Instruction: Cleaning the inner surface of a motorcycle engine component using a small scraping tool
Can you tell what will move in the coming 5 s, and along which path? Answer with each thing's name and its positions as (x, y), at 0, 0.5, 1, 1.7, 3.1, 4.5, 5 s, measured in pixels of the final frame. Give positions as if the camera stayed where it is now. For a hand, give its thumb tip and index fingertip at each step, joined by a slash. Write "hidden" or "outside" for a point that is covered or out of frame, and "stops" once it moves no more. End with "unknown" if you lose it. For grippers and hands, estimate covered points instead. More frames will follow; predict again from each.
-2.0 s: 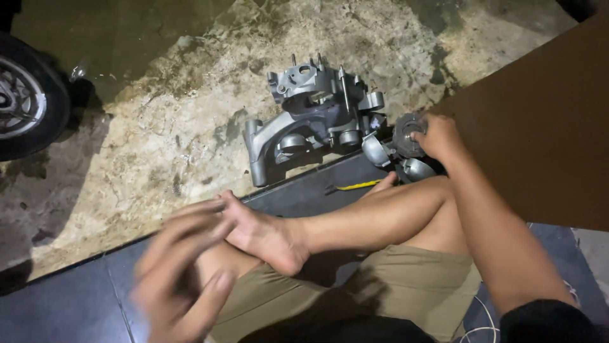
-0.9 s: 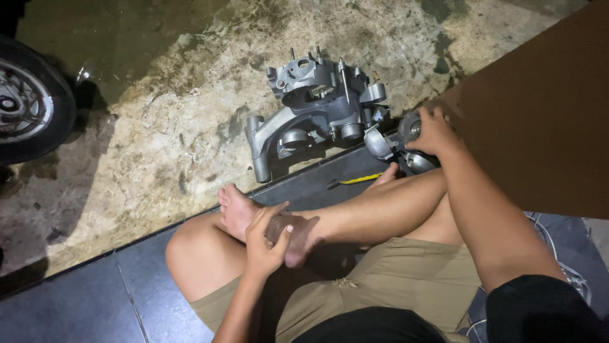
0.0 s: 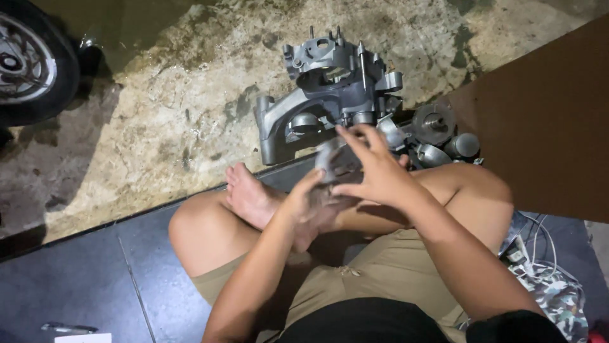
notched metal ring plate: (335, 164) (304, 173) (310, 181) (310, 179) (324, 180) (322, 180) (298, 179)
yellow-handled small brush tool: (358, 162) (353, 160) (331, 174) (323, 168) (337, 192) (338, 201) (316, 173)
left hand: (327, 173)/(342, 165) (287, 181)/(293, 183) (288, 170)/(309, 150) (287, 162)/(313, 161) (315, 171)/(329, 171) (317, 173)/(313, 177) (265, 157)/(299, 148)
right hand: (344, 191)/(344, 126) (363, 163)/(365, 158) (347, 189)/(332, 168) (334, 191)/(329, 187) (520, 240)/(571, 240) (378, 225)/(392, 200) (330, 189)/(321, 171)

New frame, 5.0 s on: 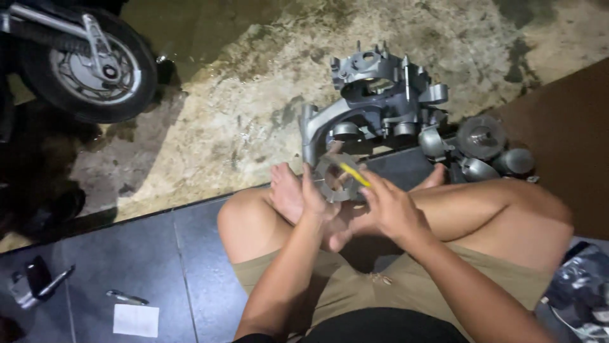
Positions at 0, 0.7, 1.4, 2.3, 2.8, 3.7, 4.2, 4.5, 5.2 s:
notched metal ring plate: (337, 177) (346, 176) (349, 178) (347, 179) (347, 178) (351, 180) (351, 181) (350, 181) (347, 176)
yellow-handled small brush tool: (354, 174) (357, 163) (358, 171) (357, 160) (356, 170) (347, 187) (358, 172) (365, 163) (353, 177)
left hand: (309, 154)/(341, 149) (325, 160)/(352, 156) (329, 156)/(355, 158) (325, 154)/(353, 159) (326, 154)/(354, 160) (321, 161)/(360, 165) (317, 158)/(362, 159) (321, 158)/(364, 157) (321, 163)/(354, 155)
right hand: (367, 191)/(360, 173) (373, 180)/(362, 165) (376, 188)/(362, 170) (379, 179)/(365, 161) (370, 190)/(361, 180) (369, 192)/(360, 182) (376, 186)/(361, 169) (373, 185)/(366, 171) (368, 188)/(355, 172)

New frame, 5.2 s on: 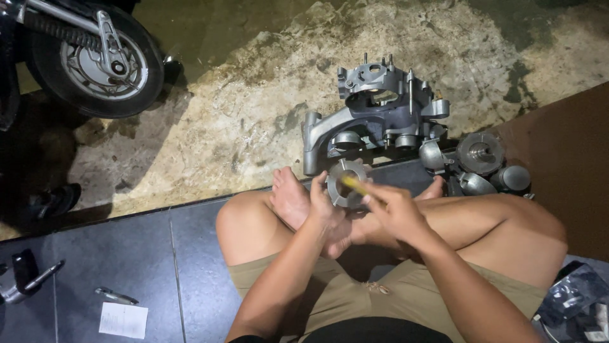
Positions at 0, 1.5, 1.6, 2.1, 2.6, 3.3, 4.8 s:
yellow-handled small brush tool: (353, 185) (352, 181) (362, 171) (361, 172) (357, 176) (359, 170) (355, 184)
left hand: (322, 170)/(355, 164) (328, 172)/(350, 171) (327, 167)/(354, 167) (328, 165)/(350, 162) (328, 158)/(356, 160) (320, 162)/(356, 161) (319, 163)/(359, 160)

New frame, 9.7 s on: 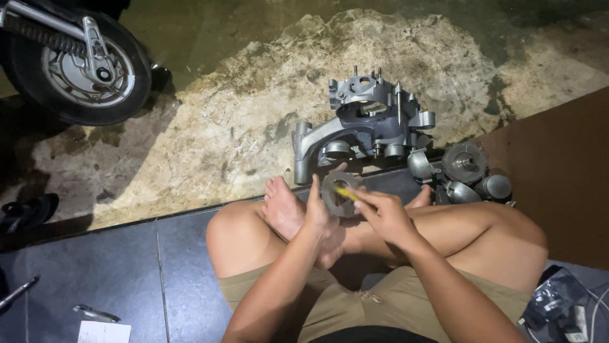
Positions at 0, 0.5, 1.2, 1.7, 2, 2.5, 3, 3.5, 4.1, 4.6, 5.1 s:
notched metal ring plate: (341, 193) (342, 195) (341, 196) (341, 194) (342, 194) (343, 195) (342, 193) (344, 196) (343, 193) (329, 187) (332, 191)
yellow-handled small brush tool: (346, 193) (351, 188) (349, 186) (358, 180) (357, 186) (352, 187) (358, 182) (356, 184) (360, 182) (363, 189) (363, 195)
left hand: (313, 174)/(342, 164) (312, 174)/(344, 164) (315, 178)/(344, 166) (315, 179)/(344, 167) (315, 171)/(348, 171) (322, 175)/(349, 175) (319, 172)/(349, 172) (314, 175)/(349, 167) (320, 171)/(350, 170) (304, 176)/(332, 163) (308, 180)/(335, 160)
right hand: (360, 204)/(352, 190) (361, 200)/(354, 185) (363, 201)/(353, 186) (364, 200)/(358, 187) (364, 203)/(358, 187) (365, 200)/(357, 186) (369, 198)/(361, 182) (368, 200)/(359, 185) (374, 194)/(363, 178) (377, 199)/(365, 188) (377, 199)/(369, 194)

